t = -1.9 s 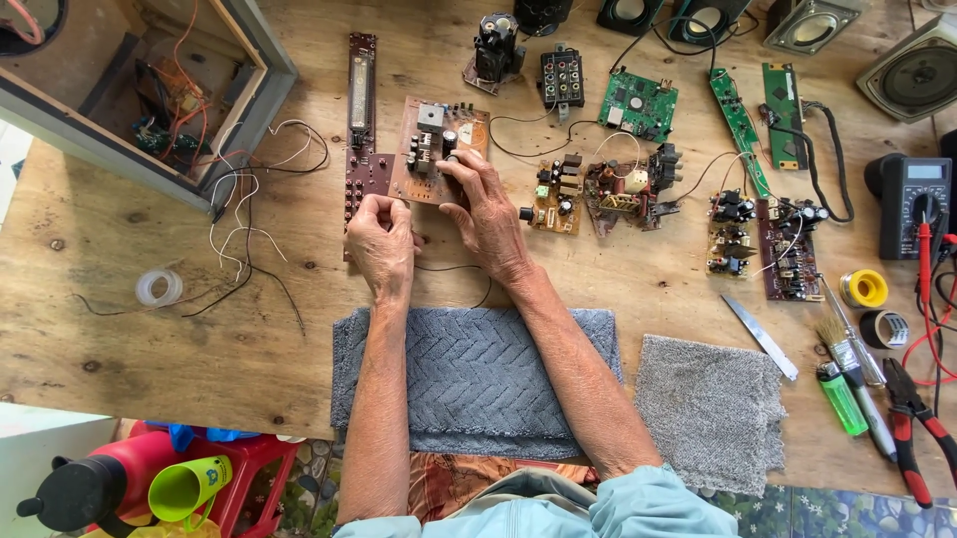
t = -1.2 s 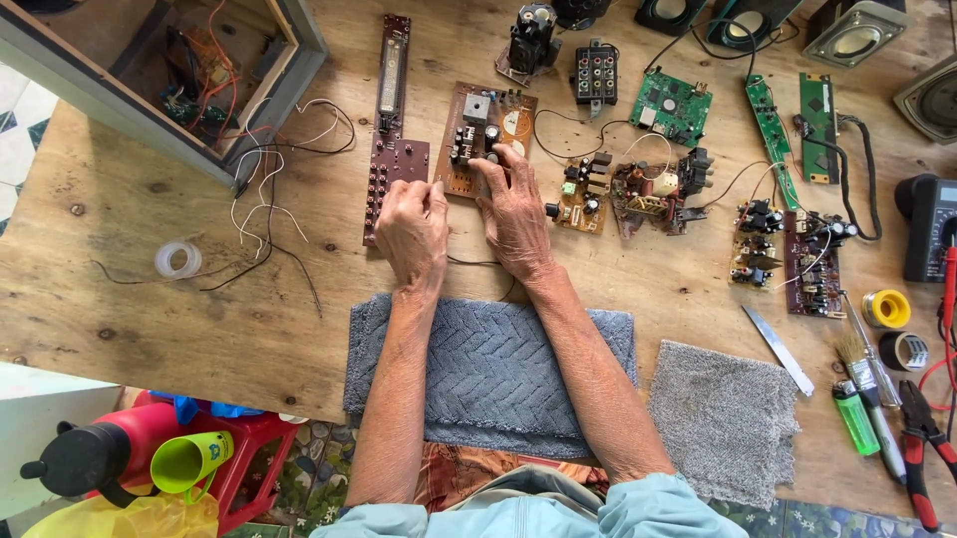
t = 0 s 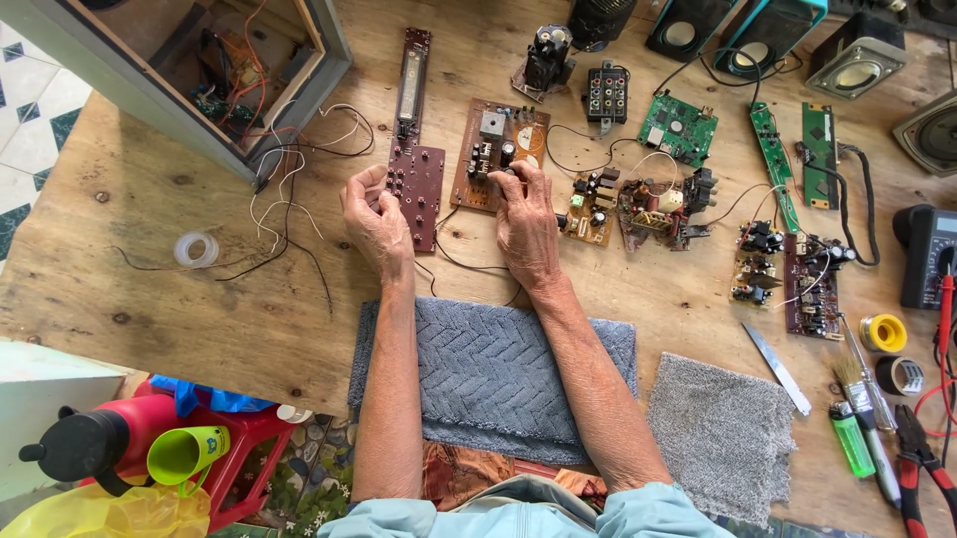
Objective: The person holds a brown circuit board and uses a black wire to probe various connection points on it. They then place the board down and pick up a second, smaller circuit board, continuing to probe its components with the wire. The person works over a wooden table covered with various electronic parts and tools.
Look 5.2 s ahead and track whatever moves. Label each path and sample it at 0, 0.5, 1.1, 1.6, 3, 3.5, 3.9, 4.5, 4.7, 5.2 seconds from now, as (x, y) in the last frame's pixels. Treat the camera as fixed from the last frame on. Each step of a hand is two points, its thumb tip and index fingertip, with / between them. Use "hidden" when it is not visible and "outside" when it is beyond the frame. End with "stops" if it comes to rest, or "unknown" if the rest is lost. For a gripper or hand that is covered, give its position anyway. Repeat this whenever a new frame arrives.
long maroon circuit board with display: (414, 161) (412, 163) (415, 135) (414, 130) (424, 123) stops
left hand: (382, 195)/(382, 172) (402, 236)/(383, 199) (404, 216)/(383, 175) (404, 210)/(386, 174) (412, 199)/(381, 173) (400, 196)/(385, 174) (391, 198)/(375, 175) (401, 195)/(378, 173) stops

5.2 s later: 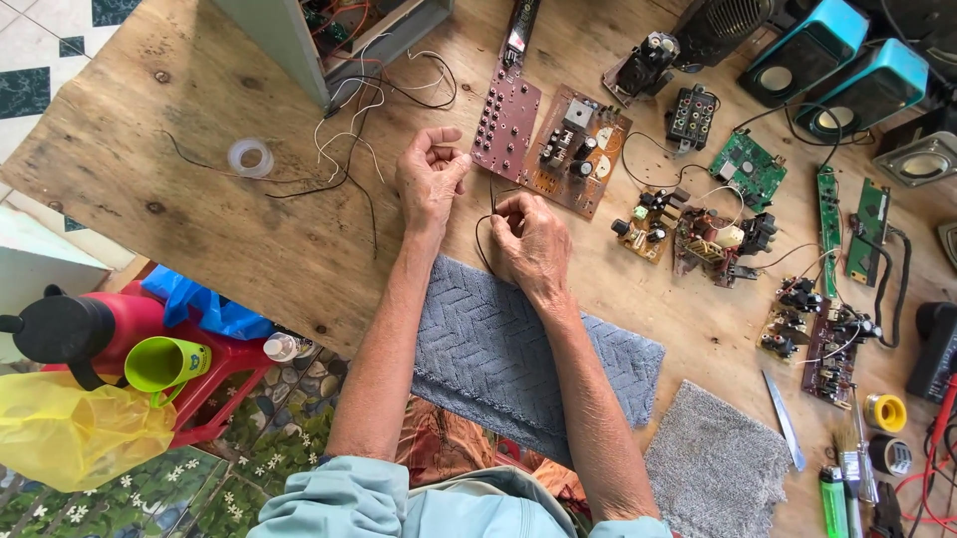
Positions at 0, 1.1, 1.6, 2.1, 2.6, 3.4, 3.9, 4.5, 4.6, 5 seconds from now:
left hand: (470, 159)/(459, 135) (488, 164)/(484, 154) (482, 174)/(477, 160) (481, 169)/(474, 156) (481, 163)/(478, 156) stops
right hand: (494, 220)/(499, 216) (504, 226)/(511, 225) (510, 227)/(517, 227) stops

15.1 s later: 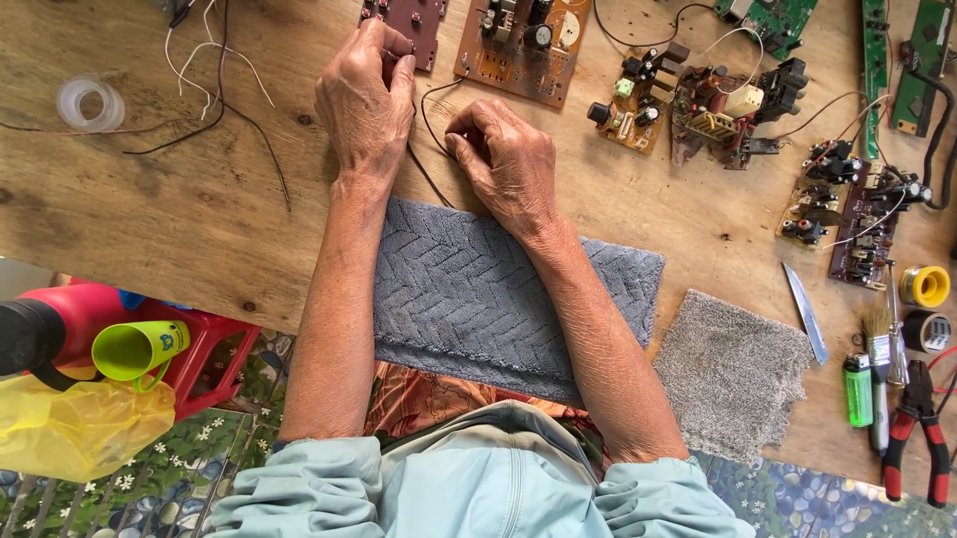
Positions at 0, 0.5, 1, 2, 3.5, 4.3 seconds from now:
left hand: (408, 61)/(400, 57) (408, 61)/(401, 58) (410, 62)/(401, 59) (413, 57)/(393, 71) (395, 67)/(385, 88) (400, 62)/(383, 85)

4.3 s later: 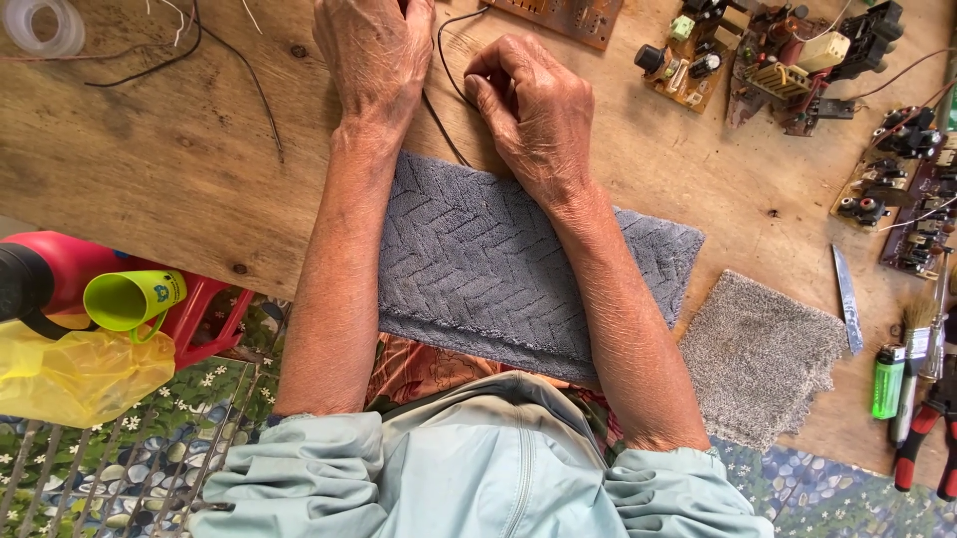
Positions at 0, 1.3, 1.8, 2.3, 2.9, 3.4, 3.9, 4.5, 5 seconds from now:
thin black wire: (438, 121) (438, 121) (438, 121) (247, 177) (479, 104) stops
left hand: outside/(391, 14) outside (218, 131)/(196, 119) (262, 145)/(231, 107) (445, 13)/outside (461, 67)/(459, 12) outside (430, 40)/(437, 1) outside
right hand: (467, 79)/(474, 79) (501, 46)/(493, 46) (280, 137)/(274, 131) (303, 126)/(292, 123) (525, 37)/(521, 37) (522, 35)/(518, 37) (523, 36)/(519, 38) (520, 37)/(516, 39) (521, 43)/(518, 49)

